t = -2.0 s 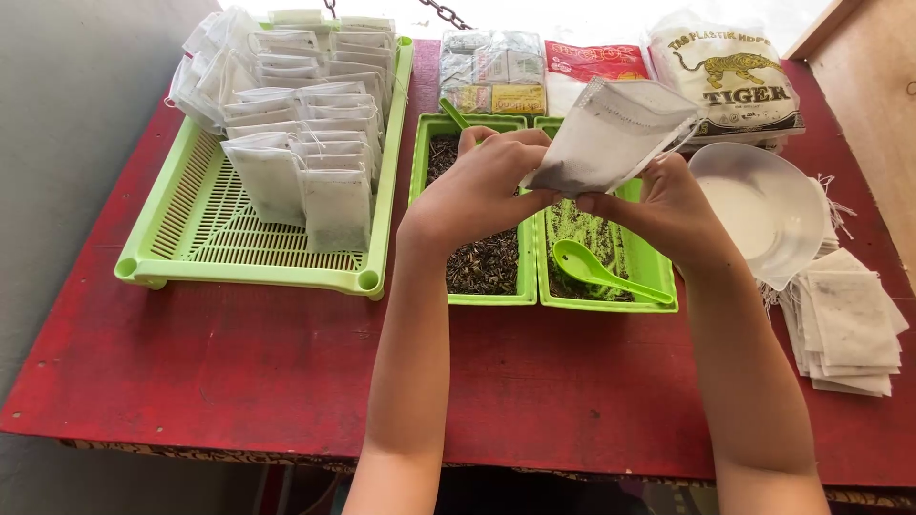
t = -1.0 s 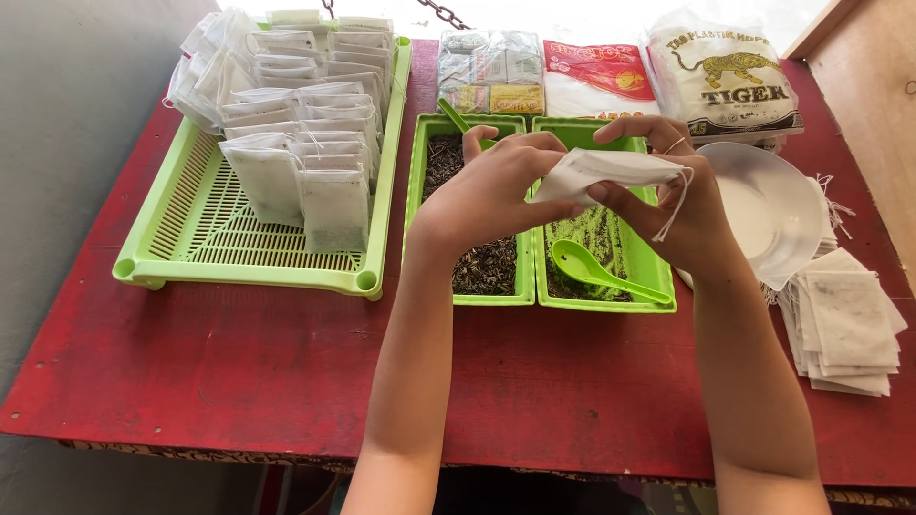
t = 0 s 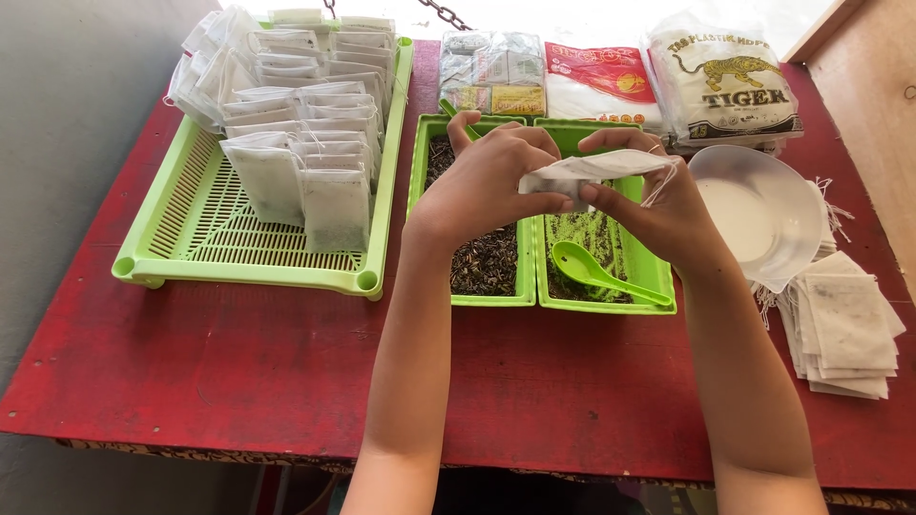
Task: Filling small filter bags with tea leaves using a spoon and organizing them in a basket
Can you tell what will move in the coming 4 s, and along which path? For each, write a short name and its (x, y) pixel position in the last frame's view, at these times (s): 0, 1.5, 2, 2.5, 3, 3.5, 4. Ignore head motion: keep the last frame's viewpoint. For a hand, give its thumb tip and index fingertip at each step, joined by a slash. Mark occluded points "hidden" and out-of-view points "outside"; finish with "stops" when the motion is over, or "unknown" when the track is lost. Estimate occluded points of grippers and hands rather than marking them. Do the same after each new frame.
white filter bag with tea: (590, 176) (556, 187) (583, 173) (732, 151) (781, 172) (761, 180) (755, 169)
left hand: (581, 210)/(553, 202) (534, 175)/(526, 175) (560, 160)/(553, 157) (728, 125)/(715, 129) (771, 150)/(765, 152) (753, 142)/(740, 157) (725, 148)/(721, 146)
right hand: (575, 195)/(584, 154) (583, 177)/(589, 172) (614, 169)/(622, 157) (776, 137)/(793, 125) (816, 171)/(835, 169) (800, 168)/(810, 167) (830, 181)/(833, 170)

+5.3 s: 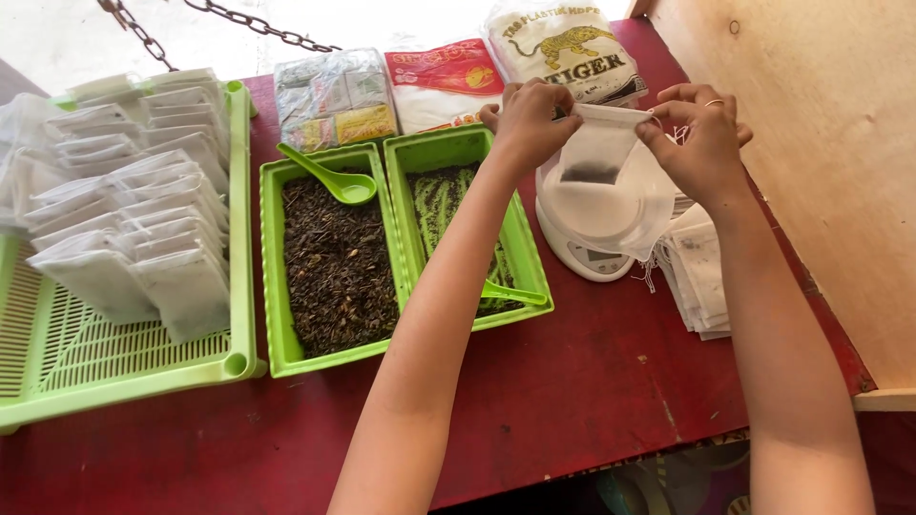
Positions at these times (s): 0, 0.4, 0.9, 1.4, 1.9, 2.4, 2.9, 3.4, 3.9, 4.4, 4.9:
white filter bag with tea: (598, 146) (518, 117) (149, 208) (60, 327) (96, 307) stops
white drawstring filter bag: hidden hidden hidden hidden hidden hidden hidden (670, 172) (664, 163) (675, 150) (552, 54)
left hand: (576, 118)/(571, 122) (480, 95)/(473, 97) (69, 201)/(51, 205) outside outside/(4, 307) (62, 233)/(69, 233) (474, 115)/(469, 123) (682, 123)/(656, 133) (682, 148)/(649, 152) (679, 150)/(648, 142) (546, 67)/(527, 47)
right hand: (637, 131)/(647, 129) (558, 96)/(565, 86) (163, 181)/(171, 178) (63, 319)/(84, 313) (110, 281)/(109, 266) (162, 228)/(161, 218) (542, 100)/(540, 96) (694, 145)/(697, 148) (673, 156)/(665, 156) (708, 144)/(703, 139) (584, 71)/(591, 64)

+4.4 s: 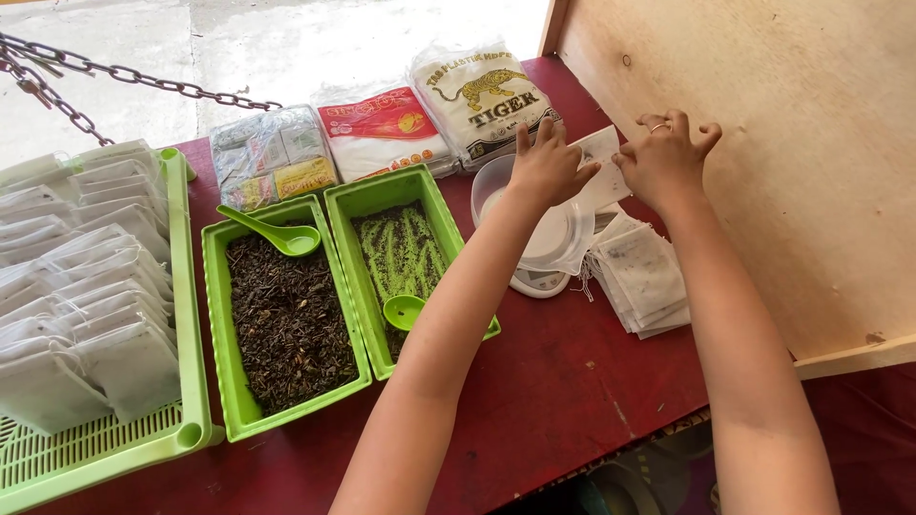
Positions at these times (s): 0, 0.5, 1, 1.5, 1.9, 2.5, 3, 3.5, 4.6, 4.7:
white drawstring filter bag: (598, 167) (472, 100) (269, 181) (295, 210) (290, 246) (294, 229) (307, 234) (298, 228) stops
left hand: (600, 168)/(574, 163) (469, 110)/(451, 94) (263, 180)/(246, 178) (262, 213)/(255, 207) (255, 228)/(257, 223) (305, 241)/(244, 196) (322, 236)/(240, 188) (303, 219)/(289, 228) (287, 230)/(273, 226) (281, 230)/(266, 228)
right hand: (626, 159)/(621, 155) (503, 111)/(508, 104) (294, 171)/(296, 120) (300, 185)/(309, 177) (309, 223)/(324, 215) (299, 217)/(310, 206) (300, 216)/(326, 205) (298, 208)/(310, 200) (314, 214)/(319, 207) (322, 206)/(328, 197)

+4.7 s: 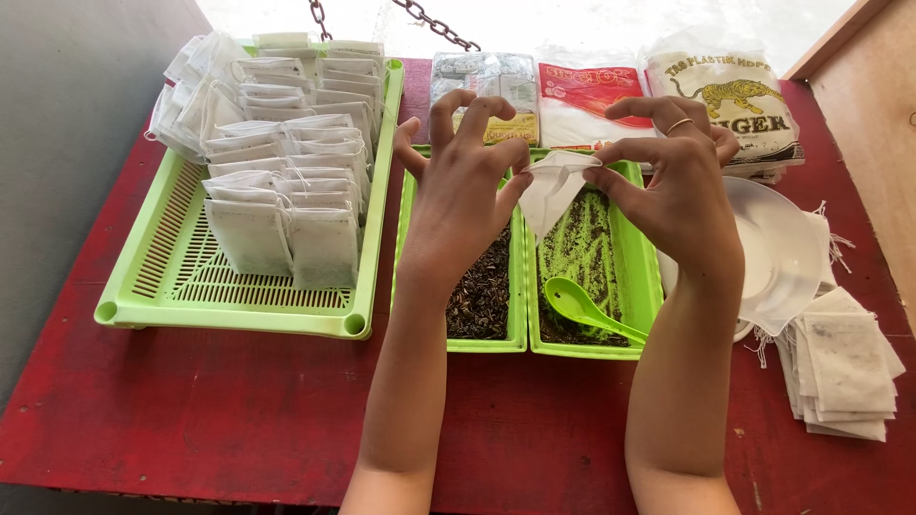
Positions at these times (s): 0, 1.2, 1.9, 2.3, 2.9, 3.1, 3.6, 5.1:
white drawstring filter bag: (550, 190) (530, 189) (525, 185) (523, 185) (525, 187) (522, 186) (526, 191) (527, 197)
green plastic spoon: (584, 309) (584, 309) (588, 311) (601, 268) (611, 184) (578, 184) (577, 193) (613, 312)
left hand: (528, 184)/(519, 177) (510, 223)/(517, 208) (496, 213)/(498, 207) (491, 216)/(494, 211) (490, 213)/(493, 214) (491, 212)/(491, 214) (488, 215)/(493, 219) (490, 224)/(491, 224)
right hand: (579, 175)/(589, 168) (570, 172)/(571, 166) (617, 336)/(643, 326) (619, 255)/(626, 240) (617, 189)/(630, 177) (586, 198)/(595, 183) (577, 207)/(579, 192) (611, 278)/(634, 297)

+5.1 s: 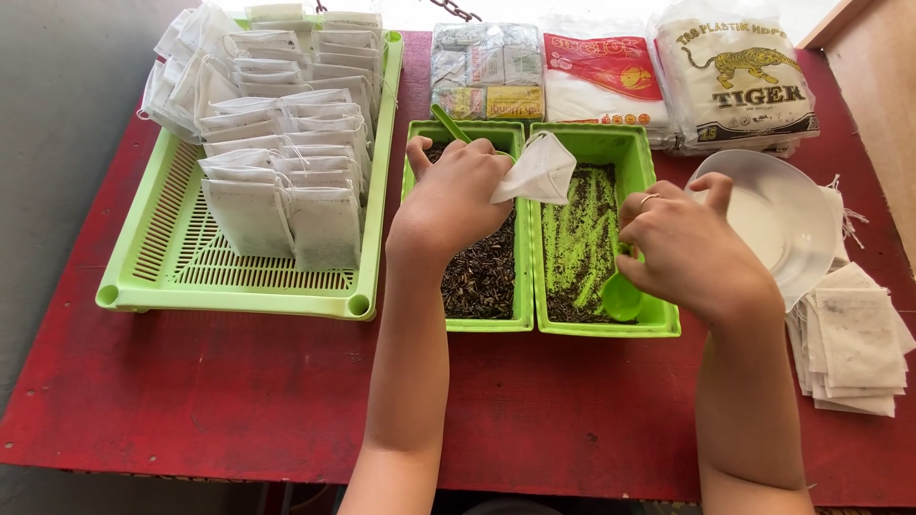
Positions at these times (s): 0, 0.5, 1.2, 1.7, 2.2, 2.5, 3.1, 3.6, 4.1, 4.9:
white drawstring filter bag: (535, 172) (535, 173) (536, 174) (535, 175) (535, 174) (533, 172) (534, 176) (535, 196) (560, 202) (514, 166)
green plastic spoon: (623, 289) (599, 253) (615, 292) (608, 297) (593, 266) (564, 276) (579, 265) (653, 195) (640, 161) (573, 225)
left hand: (497, 200)/(498, 200) (500, 198)/(501, 194) (502, 201)/(501, 196) (502, 199)/(501, 196) (504, 200)/(501, 197) (499, 199)/(499, 195) (501, 202)/(500, 197) (482, 215)/(498, 220) (526, 233)/(521, 234) (492, 200)/(486, 192)
right hand: (621, 255)/(645, 273) (600, 231)/(599, 222) (590, 261)/(593, 256) (580, 258)/(593, 263) (574, 220)/(585, 228) (557, 240)/(568, 242) (583, 221)/(585, 233) (695, 142)/(687, 145) (685, 162)/(683, 154) (579, 203)/(584, 198)

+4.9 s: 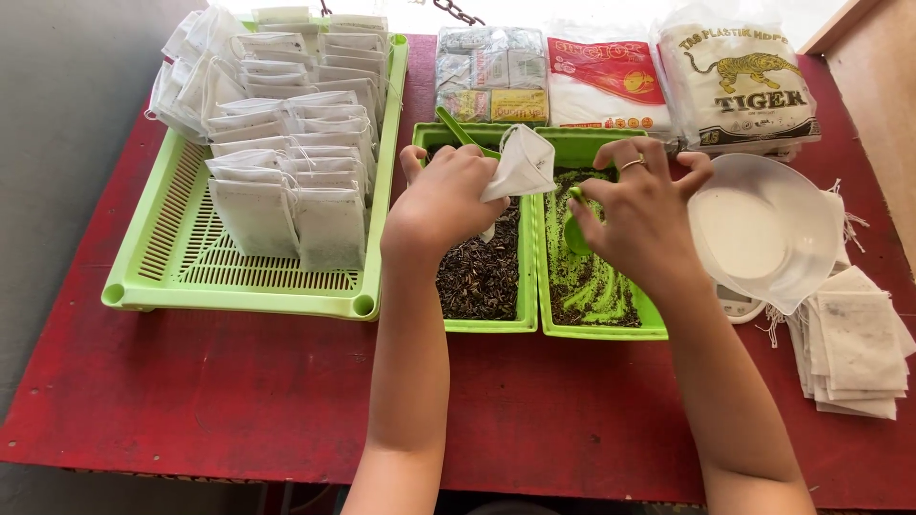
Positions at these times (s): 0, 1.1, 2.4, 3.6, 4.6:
white drawstring filter bag: (518, 167) (523, 173) (529, 181) (547, 184) (532, 178)
green plastic spoon: (577, 226) (579, 293) (607, 238) (647, 172) (572, 257)
left hand: (496, 201)/(490, 194) (499, 205)/(493, 199) (497, 205)/(497, 207) (531, 202)/(520, 207) (507, 202)/(501, 193)
right hand: (583, 204)/(587, 200) (569, 240)/(576, 248) (621, 189)/(640, 217) (680, 189)/(683, 174) (582, 233)/(587, 231)

